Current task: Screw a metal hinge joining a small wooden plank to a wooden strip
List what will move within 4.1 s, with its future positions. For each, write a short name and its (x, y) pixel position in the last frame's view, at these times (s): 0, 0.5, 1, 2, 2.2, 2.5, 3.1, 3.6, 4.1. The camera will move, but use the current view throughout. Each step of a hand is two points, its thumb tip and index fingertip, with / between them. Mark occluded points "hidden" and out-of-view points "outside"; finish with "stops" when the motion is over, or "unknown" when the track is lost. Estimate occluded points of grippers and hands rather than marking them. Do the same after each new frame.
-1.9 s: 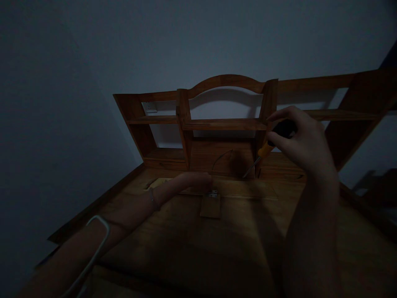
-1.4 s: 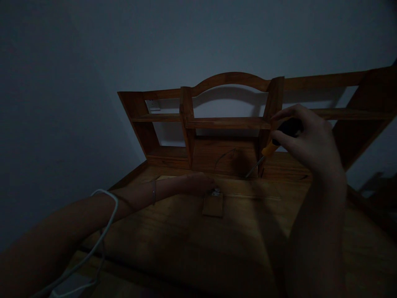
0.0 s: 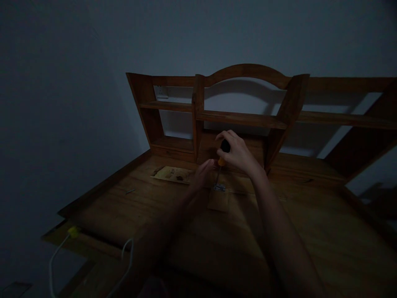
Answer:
left hand: (214, 159)/(220, 163) (219, 171)/(222, 172) (218, 172)/(220, 169) (213, 169)/(217, 166) (215, 167)/(219, 163) (213, 164)/(217, 160) (205, 164)/(208, 162) (205, 164)/(208, 163) (202, 163)/(206, 161)
right hand: (222, 150)/(216, 143) (215, 149)/(211, 138) (213, 147)/(213, 136) (217, 145)/(212, 132) (216, 145)/(213, 136) (213, 147)/(211, 129) (219, 149)/(217, 137) (219, 147)/(214, 138) (217, 148)/(216, 140)

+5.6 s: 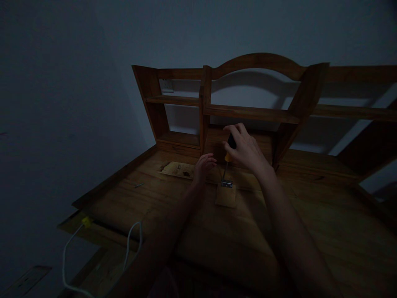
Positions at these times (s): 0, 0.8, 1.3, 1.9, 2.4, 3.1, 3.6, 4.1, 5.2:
left hand: (207, 158)/(212, 156) (211, 158)/(215, 156) (228, 162)/(231, 154) (234, 155)/(232, 148) (234, 155)/(232, 142) (235, 157)/(233, 146) (233, 156)/(232, 148) (233, 157)/(232, 145) (237, 159)/(236, 143)

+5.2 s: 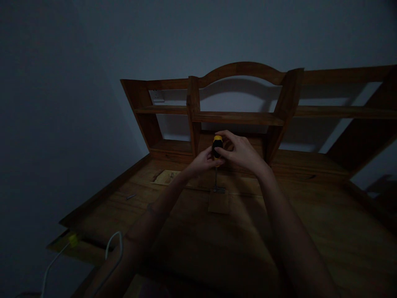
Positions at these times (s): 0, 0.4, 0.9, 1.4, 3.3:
yellow and black screwdriver: (217, 156) (216, 155) (235, 136) (254, 129) (264, 130)
left hand: (224, 164)/(223, 148) (224, 167)/(220, 151) (215, 175)/(218, 175) (216, 188)/(223, 186) (215, 187)/(217, 186)
right hand: (218, 150)/(215, 137) (216, 151)/(215, 137) (238, 130)/(241, 109) (259, 121)/(268, 98) (271, 119)/(281, 98)

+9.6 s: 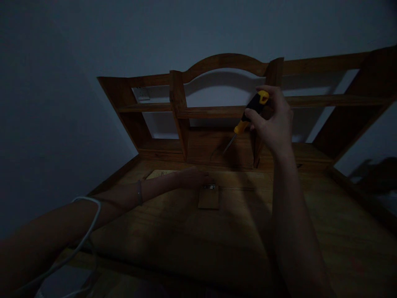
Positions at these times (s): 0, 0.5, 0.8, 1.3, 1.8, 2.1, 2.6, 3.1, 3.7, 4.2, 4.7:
yellow and black screwdriver: (244, 123) (244, 124) (243, 123) (244, 123) (244, 124) (244, 124) (245, 124) (243, 124) (243, 124) (244, 124) (239, 110)
left hand: (205, 184)/(210, 183) (204, 184)/(213, 178) (207, 183)/(205, 184) (205, 183)/(212, 179) (206, 184)/(210, 182) (206, 182)/(207, 182) (205, 181)/(206, 178) (207, 182)/(203, 181) (206, 183)/(207, 181) (202, 166)/(197, 170) (152, 194)/(155, 194)

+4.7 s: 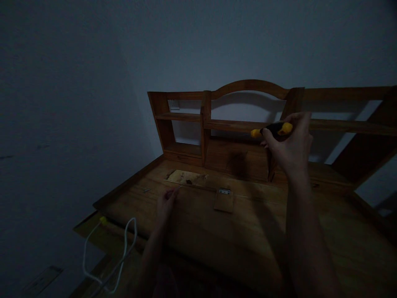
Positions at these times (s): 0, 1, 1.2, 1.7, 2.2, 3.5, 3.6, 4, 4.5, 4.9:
yellow and black screwdriver: (264, 132) (281, 227) (273, 222) (280, 224) stops
small square wooden plank: (224, 201) (224, 201) (224, 201) (222, 202) (223, 197) (226, 193) (226, 193) (229, 191) stops
small metal hinge: (225, 191) (225, 191) (225, 191) (224, 191) (227, 187) (229, 187) (229, 187) (231, 186) stops
left hand: (177, 190)/(177, 191) (213, 179)/(213, 179) (225, 192)/(225, 186) (225, 193)/(223, 190) (226, 187)/(226, 182) (227, 195)/(230, 194) (228, 195)/(230, 195) (228, 197)/(231, 193) stops
right hand: (266, 131)/(284, 119) (287, 240)/(280, 219) (273, 218)/(266, 206) (226, 199)/(230, 201) (231, 193)/(234, 195) (232, 193)/(231, 191) (233, 193)/(232, 190) (233, 192)/(232, 193) (236, 191)/(234, 197) (236, 190)/(233, 194)

